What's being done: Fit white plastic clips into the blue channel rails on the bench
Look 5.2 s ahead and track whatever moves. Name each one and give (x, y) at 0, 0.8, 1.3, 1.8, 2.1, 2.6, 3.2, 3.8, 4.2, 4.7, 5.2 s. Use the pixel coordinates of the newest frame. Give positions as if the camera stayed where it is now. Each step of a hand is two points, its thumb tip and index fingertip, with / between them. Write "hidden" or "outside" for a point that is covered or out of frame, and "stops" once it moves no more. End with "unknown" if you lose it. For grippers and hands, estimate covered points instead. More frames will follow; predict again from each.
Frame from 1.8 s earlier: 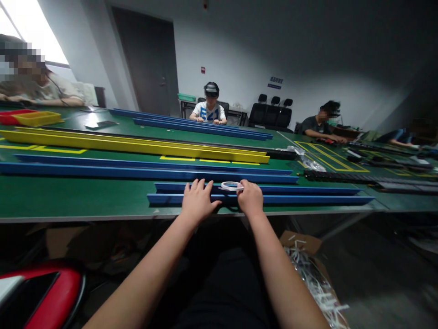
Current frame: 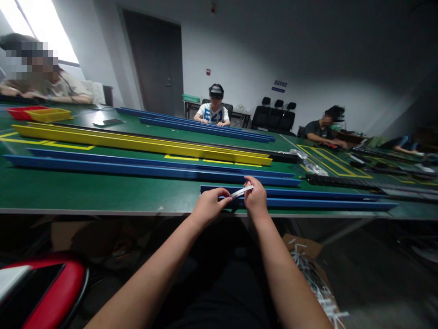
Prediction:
white tape roll: (242, 191) (231, 195) (234, 194) (234, 191) (239, 190) (242, 190) (252, 191) stops
left hand: (231, 198)/(230, 196) (227, 196)/(225, 194) (218, 191)/(219, 191) (208, 186)/(206, 187) (205, 186)/(203, 185) (201, 192)/(198, 188) (200, 190)/(200, 188) (204, 193)/(210, 189) (220, 194)/(226, 191) (226, 195)/(228, 190) (224, 193)/(227, 190)
right hand: (249, 183)/(245, 177) (242, 192)/(239, 186) (243, 193)/(239, 186) (239, 190)/(231, 186) (232, 185)/(238, 188) (231, 193)/(236, 184) (234, 191)/(233, 188) (231, 193)/(233, 189) (230, 191)/(232, 188) stops

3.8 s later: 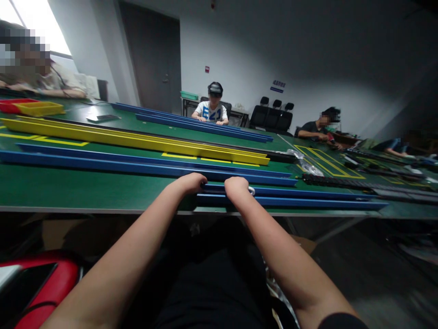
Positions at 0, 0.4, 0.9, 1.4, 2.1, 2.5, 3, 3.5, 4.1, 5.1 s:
blue channel rail: (300, 199) (300, 199) (300, 199) (300, 199) (300, 199) (300, 199) (300, 199) (296, 197) (269, 198) (269, 197)
white tape roll: (249, 191) (249, 191) (250, 191) (250, 191) (256, 192) (269, 191) hidden hidden hidden (255, 191)
left hand: (201, 192)/(208, 188) (217, 193)/(223, 190) (223, 194)/(225, 189) (222, 192)/(225, 189) (221, 192)/(225, 187) (222, 192)/(225, 186) (224, 192)/(226, 186) (237, 194)/(237, 190) (201, 191)/(203, 188) (216, 193)/(217, 188)
right hand: (228, 192)/(230, 188) (228, 190)/(230, 187) (229, 188)/(229, 187) (230, 188)/(230, 187) (251, 192)/(249, 188) (250, 195)/(249, 190) unknown

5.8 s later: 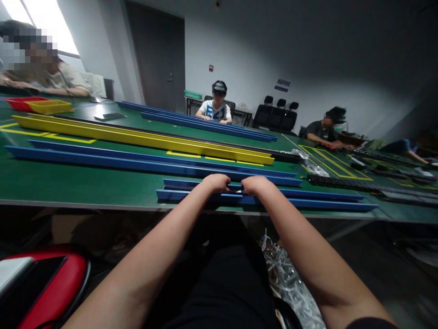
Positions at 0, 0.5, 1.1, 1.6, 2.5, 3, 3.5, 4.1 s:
blue channel rail: (275, 197) (275, 197) (275, 197) (264, 197) (247, 196) stops
white tape roll: hidden hidden (271, 190) (267, 194) (260, 190) (259, 191) (255, 189) (251, 188)
left hand: (228, 192)/(228, 188) (228, 192)/(228, 187) (241, 193)/(237, 189) (234, 193)/(231, 190) (214, 191)/(212, 187) (226, 193)/(225, 188) stops
right hand: (247, 194)/(245, 192) (254, 194)/(251, 188) (250, 195)/(248, 190) (243, 192)/(242, 189) (241, 189)/(239, 188) (237, 190)/(238, 187) (233, 187)/(243, 185) (261, 174)/(258, 183)

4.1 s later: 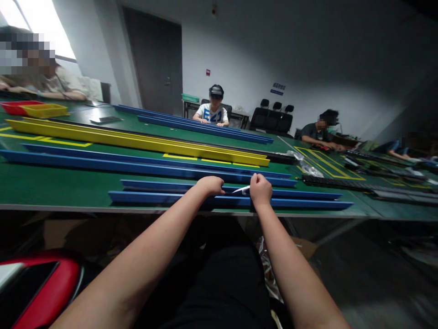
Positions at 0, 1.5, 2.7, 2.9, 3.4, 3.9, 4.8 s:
blue channel rail: (241, 196) (236, 196) (230, 196) (230, 196) (206, 194) (206, 195) (210, 195)
white tape roll: (246, 188) (246, 188) (246, 188) (245, 189) (236, 192) (242, 192) (251, 191)
left hand: (224, 194)/(221, 190) (225, 193)/(222, 188) (231, 193)/(228, 190) (231, 193)/(228, 191) (205, 191)/(203, 189) (202, 191)/(201, 188) (218, 193)/(217, 188)
right hand: (256, 175)/(253, 183) (253, 175)/(252, 185) (256, 175)/(253, 184) (251, 176)/(250, 185) (229, 188)/(234, 190) (230, 192)/(233, 189) (231, 191)/(231, 188)

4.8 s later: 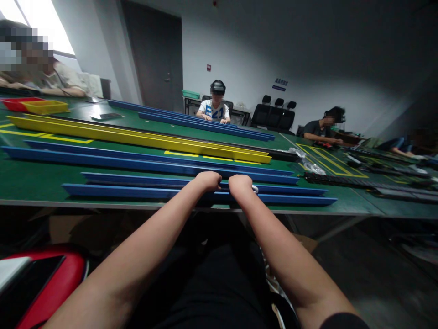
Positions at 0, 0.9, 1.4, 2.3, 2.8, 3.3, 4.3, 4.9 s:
blue channel rail: (211, 192) (211, 192) (211, 192) (176, 188) (168, 188) (168, 188) (159, 189) (148, 188)
white tape roll: (253, 188) (260, 189) (263, 190) (237, 188) (251, 186) (249, 188) hidden hidden
left hand: (220, 190)/(219, 185) (223, 190)/(221, 186) (229, 191)/(227, 186) (205, 189)/(205, 186) (196, 188)/(196, 184) (205, 189)/(205, 185) (205, 189)/(205, 186) (195, 187)/(196, 182)
right hand: (233, 188)/(234, 185) (244, 192)/(243, 187) (241, 189)/(241, 186) (231, 188)/(234, 186) (228, 189)/(230, 186) (230, 186)/(228, 186) (224, 188)/(225, 186) (229, 187)/(228, 185)

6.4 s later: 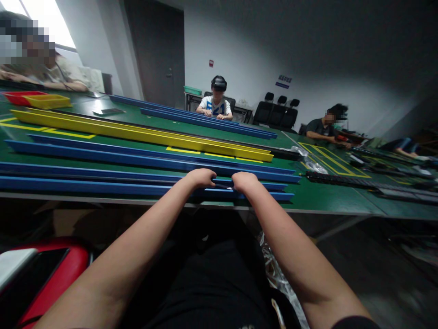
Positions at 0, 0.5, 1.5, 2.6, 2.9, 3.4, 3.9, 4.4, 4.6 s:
blue channel rail: (148, 185) (148, 185) (131, 183) stops
left hand: (214, 186)/(214, 181) (215, 186)/(214, 182) (197, 184)/(193, 181) (196, 184)/(194, 181) (201, 184)/(194, 183) (205, 185)/(202, 183) (213, 185)/(207, 184) stops
right hand: (236, 188)/(235, 184) (236, 185)/(235, 182) (218, 184)/(221, 180) (226, 181)/(223, 181) stops

